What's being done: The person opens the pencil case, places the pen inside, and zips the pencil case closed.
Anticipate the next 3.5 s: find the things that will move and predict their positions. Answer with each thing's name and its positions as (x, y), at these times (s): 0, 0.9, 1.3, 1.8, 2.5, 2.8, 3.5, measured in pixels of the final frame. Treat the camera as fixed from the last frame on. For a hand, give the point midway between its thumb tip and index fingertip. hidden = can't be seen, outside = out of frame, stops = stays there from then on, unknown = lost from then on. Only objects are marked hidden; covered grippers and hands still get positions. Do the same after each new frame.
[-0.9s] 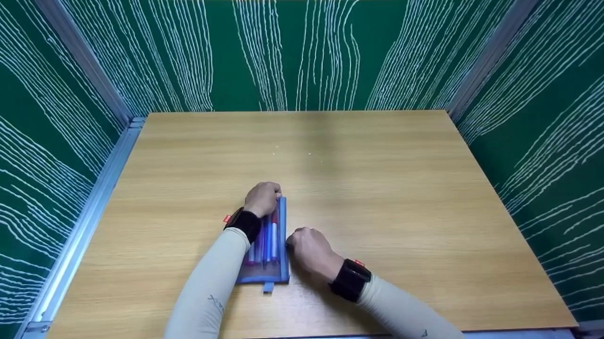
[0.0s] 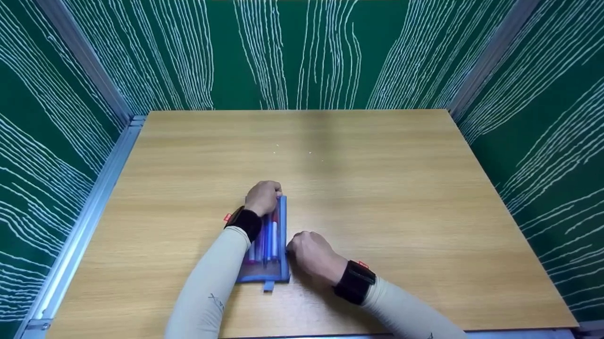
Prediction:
right hand: (313, 250) (314, 257) (312, 258) (312, 264) (313, 269) (313, 269) (309, 255)

